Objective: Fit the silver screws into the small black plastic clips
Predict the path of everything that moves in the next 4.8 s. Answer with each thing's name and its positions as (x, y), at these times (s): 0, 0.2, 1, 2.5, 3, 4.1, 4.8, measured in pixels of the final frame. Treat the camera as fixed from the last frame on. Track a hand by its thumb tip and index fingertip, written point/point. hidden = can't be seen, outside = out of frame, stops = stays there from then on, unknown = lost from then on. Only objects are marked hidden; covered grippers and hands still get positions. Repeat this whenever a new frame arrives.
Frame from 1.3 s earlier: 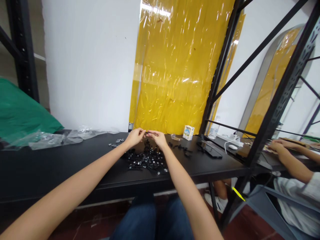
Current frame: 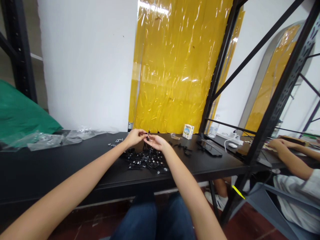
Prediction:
small black plastic clip: (148, 137) (148, 138) (149, 137) (147, 134) (146, 135) (149, 125) (145, 130)
left hand: (147, 136)/(147, 135) (147, 136)/(148, 135) (151, 142)/(151, 140) (145, 135)/(147, 133) (146, 134)/(148, 135) (138, 133)/(143, 133) (146, 126)/(148, 131)
right hand: (149, 136)/(148, 134) (149, 136)/(148, 135) (151, 135)/(148, 136) (148, 133)/(147, 135) (146, 135)/(145, 137) (150, 127)/(148, 127) (147, 131)/(146, 133)

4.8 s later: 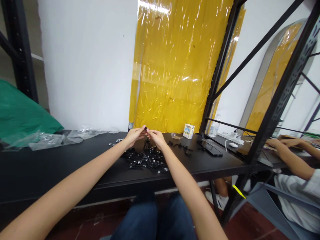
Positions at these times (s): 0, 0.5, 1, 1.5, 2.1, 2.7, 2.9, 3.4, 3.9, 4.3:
small black plastic clip: (146, 129) (146, 131) (158, 127) hidden hidden hidden hidden hidden hidden hidden
small black plastic clip: hidden hidden hidden hidden (151, 147) (151, 141) stops
left hand: (146, 126)/(149, 130) (145, 131)/(146, 131) (132, 132)/(132, 130) (147, 132)/(144, 135) (152, 150)/(151, 148) (147, 149)/(151, 145) (148, 146)/(149, 141) (147, 139)/(146, 136) (149, 141)/(148, 139) (149, 140)/(148, 140)
right hand: (147, 130)/(146, 132) (147, 131)/(147, 134) (159, 128)/(157, 130) (172, 124)/(165, 127) (157, 123)/(153, 130) (153, 138)/(151, 138) (151, 141)/(150, 139) (149, 142)/(149, 143) (150, 142)/(147, 144) (149, 143)/(146, 145)

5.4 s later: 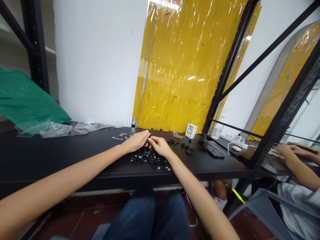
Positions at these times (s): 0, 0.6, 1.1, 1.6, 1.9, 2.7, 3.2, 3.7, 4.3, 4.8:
left hand: (151, 135)/(148, 140) (150, 133)/(149, 137) (150, 135)/(148, 139) (148, 130)/(144, 140) (150, 134)/(148, 138) (150, 134)/(148, 137) (148, 131)/(142, 142) (150, 135)/(148, 139) (150, 135)/(147, 139) (149, 131)/(142, 142)

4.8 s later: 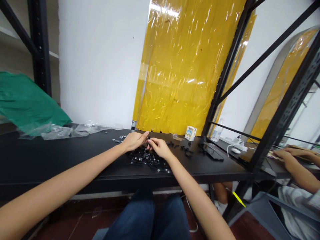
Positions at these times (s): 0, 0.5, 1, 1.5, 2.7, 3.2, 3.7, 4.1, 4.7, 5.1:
left hand: (149, 133)/(142, 145) (149, 136)/(147, 141) (136, 123)/(135, 130) (151, 135)/(146, 140) (147, 152)/(146, 151) (148, 149)/(143, 149) (146, 150)/(143, 150) (138, 134)/(137, 134) (148, 148)/(145, 149) (135, 134)/(134, 132)
right hand: (149, 141)/(145, 144) (149, 141)/(145, 143) (149, 140)/(146, 142) (148, 142)/(147, 144) (177, 130)/(175, 131) (175, 130)/(173, 131) (173, 129)/(171, 131) (171, 129)/(169, 131) (169, 129)/(167, 131) (168, 129)/(167, 131)

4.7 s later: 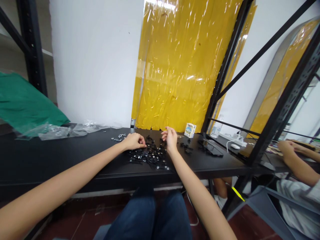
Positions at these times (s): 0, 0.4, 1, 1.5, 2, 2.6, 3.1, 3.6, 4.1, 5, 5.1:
small black plastic clip: hidden hidden (150, 147) (150, 135) stops
left hand: (147, 146)/(144, 147) (133, 132)/(133, 131) (151, 149)/(149, 147) (149, 137)/(149, 135) (151, 136)/(150, 135) (150, 134)/(150, 136) (150, 135)/(148, 138) (148, 130)/(146, 139) (150, 133)/(148, 137) stops
right hand: (168, 127)/(166, 129) (167, 127)/(166, 129) (160, 129)/(159, 131) (151, 137)/(151, 137) (152, 135)/(152, 135) (151, 137)/(151, 135) (151, 139)/(151, 136) (151, 137)/(151, 134) (152, 137)/(151, 133) (152, 137)/(151, 135) (151, 138)/(150, 135)

